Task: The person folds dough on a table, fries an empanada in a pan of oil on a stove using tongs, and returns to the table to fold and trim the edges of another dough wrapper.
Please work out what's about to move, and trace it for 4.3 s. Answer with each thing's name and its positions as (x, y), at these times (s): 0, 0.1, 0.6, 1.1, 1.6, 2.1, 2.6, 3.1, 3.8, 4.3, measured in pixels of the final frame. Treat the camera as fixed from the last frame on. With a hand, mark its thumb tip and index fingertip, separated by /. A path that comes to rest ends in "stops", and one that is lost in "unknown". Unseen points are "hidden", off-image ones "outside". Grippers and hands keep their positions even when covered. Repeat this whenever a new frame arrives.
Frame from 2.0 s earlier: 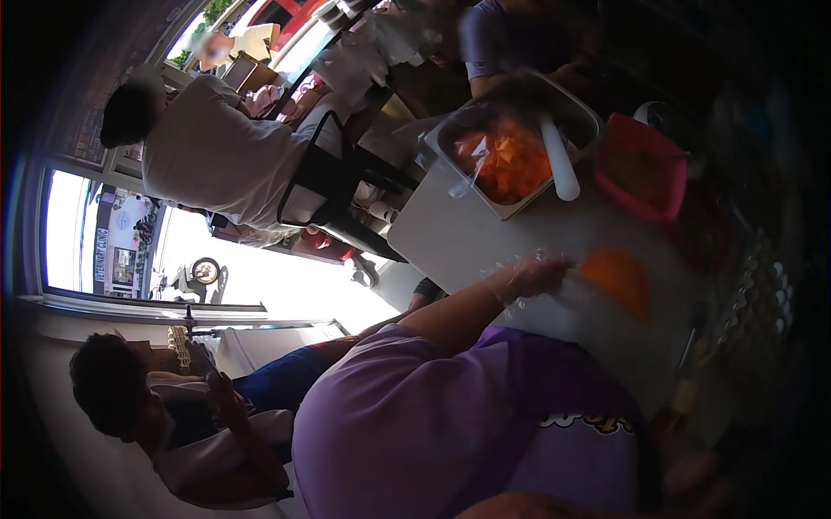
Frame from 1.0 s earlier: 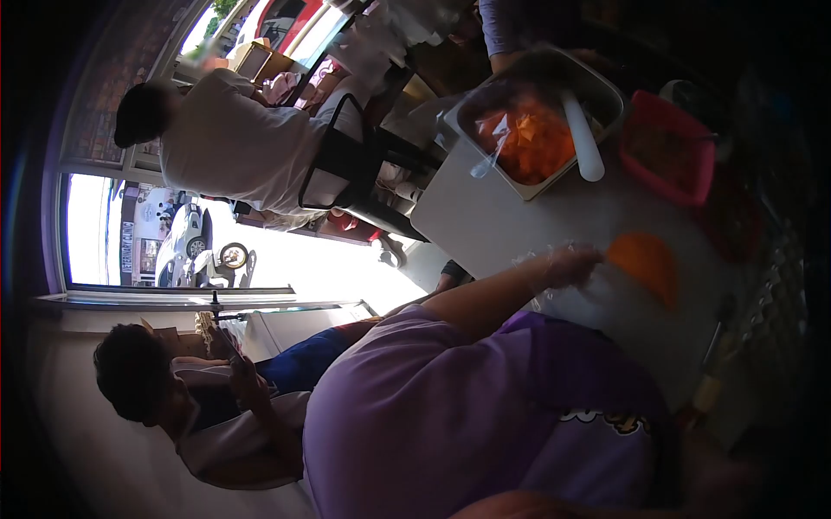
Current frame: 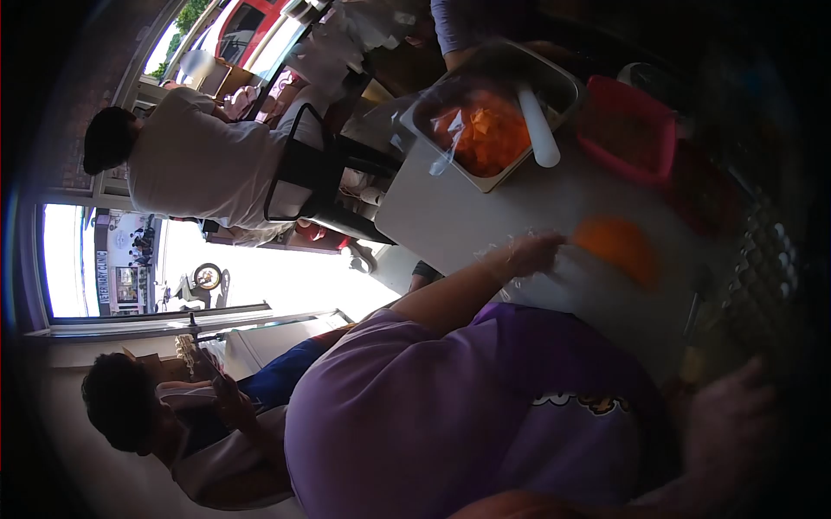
left hand: (561, 236)/(561, 242) (559, 234)/(559, 241) (605, 232)/(603, 233) (618, 221)/(618, 210) (603, 215)/(613, 222) (603, 212)/(644, 226) (616, 236)/(644, 242) (626, 240)/(636, 242) (641, 258)/(648, 252) (632, 281)/(633, 283)
right hand: (693, 502)/(725, 477) (731, 451)/(711, 430) (638, 246)/(641, 221) (633, 226)/(636, 223) (645, 236)/(636, 243) (636, 239)/(621, 227) (648, 271)/(624, 230) (681, 262)/(632, 219) (674, 212)/(642, 189) (698, 212)/(662, 191)

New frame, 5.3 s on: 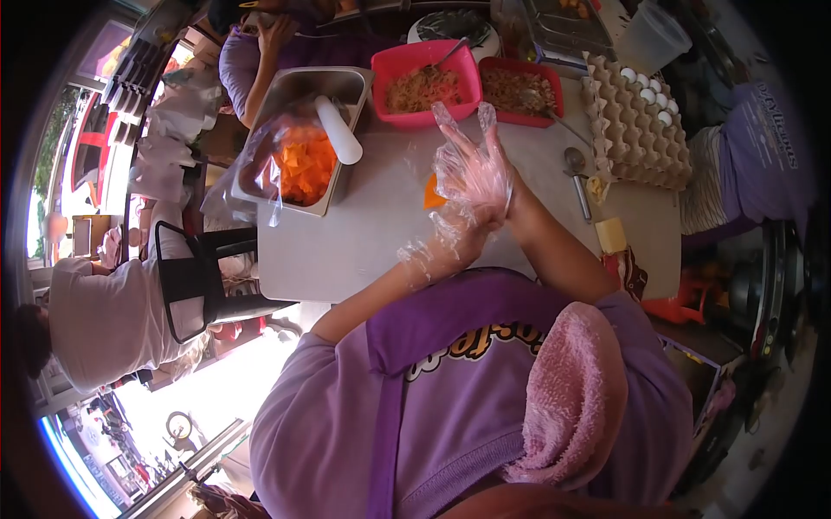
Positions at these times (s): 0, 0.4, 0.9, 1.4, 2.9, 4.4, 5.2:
left hand: (491, 224)/(493, 222) (495, 227)/(492, 227) (494, 227)/(495, 229) (491, 228)/(492, 228) (485, 234)/(483, 237) (472, 158)/(481, 161) (440, 213)/(444, 200)
right hand: (498, 121)/(442, 130) (507, 124)/(450, 123) (510, 117)/(440, 110) (496, 114)/(426, 115) (438, 139)/(432, 121) (469, 171)/(352, 223) (562, 132)/(527, 122)

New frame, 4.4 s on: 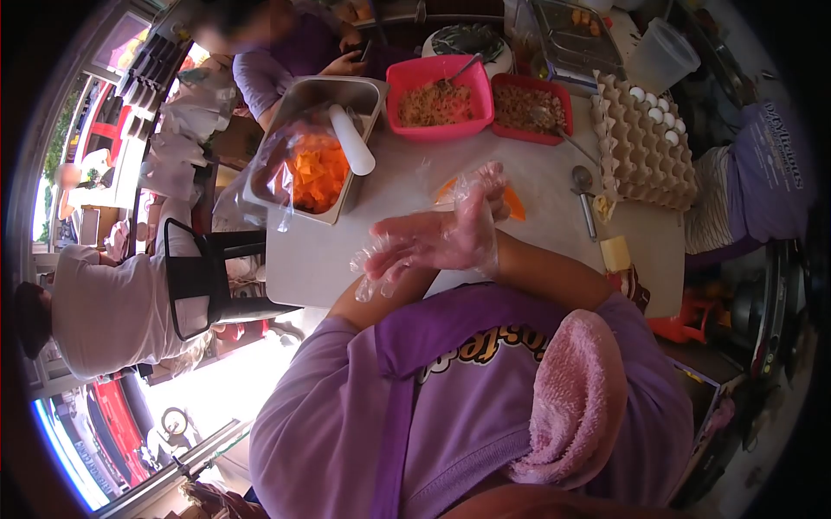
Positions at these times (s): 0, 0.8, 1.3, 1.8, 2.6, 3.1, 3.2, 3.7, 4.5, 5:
orange empanada: (500, 200) (500, 200) (479, 189) (478, 190) (476, 197) stops
clear plastic sheet: (441, 182) (441, 182) (481, 225) (479, 226) stops
left hand: (482, 176)/(491, 179) (448, 227)/(453, 215) (435, 225)/(437, 212) (434, 218)/(437, 212) (434, 211)/(424, 204) (438, 195)/(426, 183) (438, 195)/(425, 182) (440, 195)/(424, 182) (450, 188)/(435, 174) (458, 175)/(443, 163)
right hand: (481, 189)/(365, 234) (571, 151)/(537, 140) (520, 222)/(523, 208) (520, 216)/(521, 209) (518, 208)/(527, 203) (515, 197)/(527, 175) (516, 197)/(528, 175) (517, 199)/(525, 176) (503, 188)/(513, 162) (494, 177)/(507, 166)

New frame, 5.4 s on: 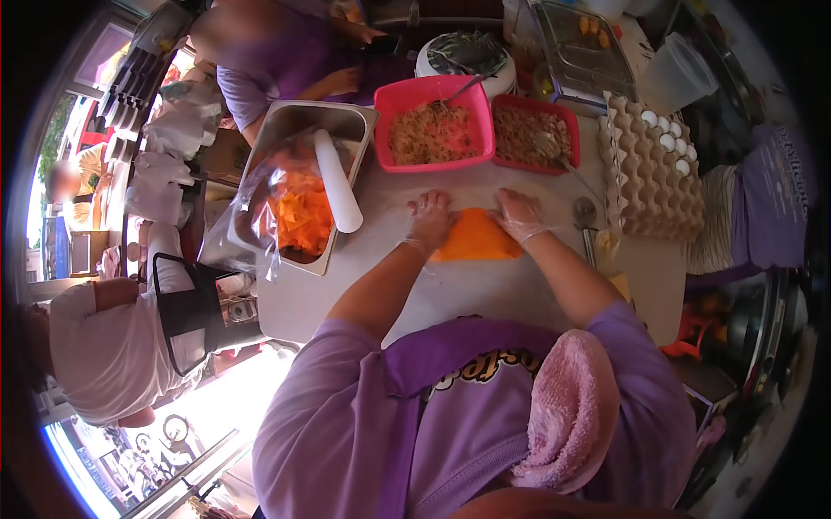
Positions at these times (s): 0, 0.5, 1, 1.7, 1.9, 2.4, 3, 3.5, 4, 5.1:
left hand: (459, 216)/(447, 197) (465, 212)/(450, 196) (445, 183)/(454, 187) unknown
right hand: (490, 214)/(503, 200) (479, 212)/(496, 203) (470, 207)/(487, 200) (529, 198)/(521, 211) (537, 216)/(527, 227) (540, 227)/(529, 236) (535, 238)/(524, 245) (539, 239)/(527, 244) (537, 238)/(526, 242) (437, 302)/(437, 292)

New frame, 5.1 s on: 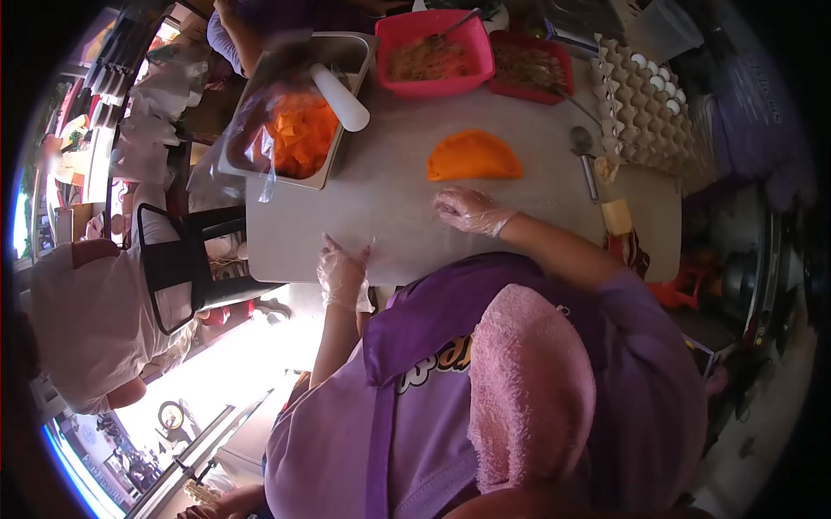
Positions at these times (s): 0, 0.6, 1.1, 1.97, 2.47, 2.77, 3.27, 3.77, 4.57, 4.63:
orange empanada: (474, 157) (474, 157) (474, 157) (526, 174) (553, 179) (558, 179) (568, 183) stops
clear plastic sheet: (473, 186) (466, 190) (477, 176) (517, 161) (569, 159) (513, 194) (468, 190) (494, 176) (456, 214) (456, 214)
left hand: (370, 246)/(332, 234) (351, 199)/(357, 190) (427, 157)/(452, 149) (502, 131)/(529, 130) (585, 240)/(610, 186) (448, 188)/(461, 140) (383, 228)/(375, 210) (442, 101)/(439, 76) (426, 64)/(424, 62) (427, 63)/(425, 61)
right hand: (442, 216)/(442, 207) (410, 225)/(402, 201) (434, 189)/(417, 165) (540, 134)/(509, 129) (575, 166)/(547, 155) (586, 162)/(563, 146) (576, 170)/(554, 156) unknown

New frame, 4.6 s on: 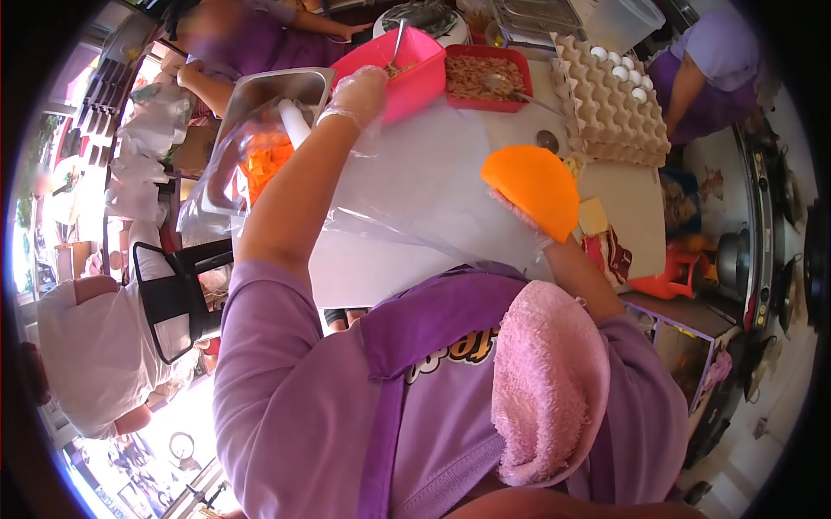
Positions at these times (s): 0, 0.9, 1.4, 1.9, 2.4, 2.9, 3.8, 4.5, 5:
orange empanada: (532, 188) (462, 175) (446, 198) (453, 203) (501, 217) (561, 237) (576, 249) (606, 201) (590, 173)
pink tub of shredded filling with spoon: (391, 74) (394, 91) (391, 98) (398, 109) (401, 116) stops
left hand: (377, 91)/(377, 88) (386, 118)/(387, 111) (374, 122)/(378, 111) (386, 146)/(391, 140) (426, 188)/(416, 163) (521, 277)/(522, 230) (573, 208)/(611, 210) (614, 162)/(643, 178) (598, 136)/(624, 150)
right hand: (554, 171)/(524, 158) (471, 151)/(439, 149) (449, 177)/(425, 179) (457, 178)/(429, 182) (495, 206)/(475, 190) (532, 241)/(558, 193) (654, 279)/(659, 234) (668, 228)/(658, 210) (654, 202)/(640, 191)

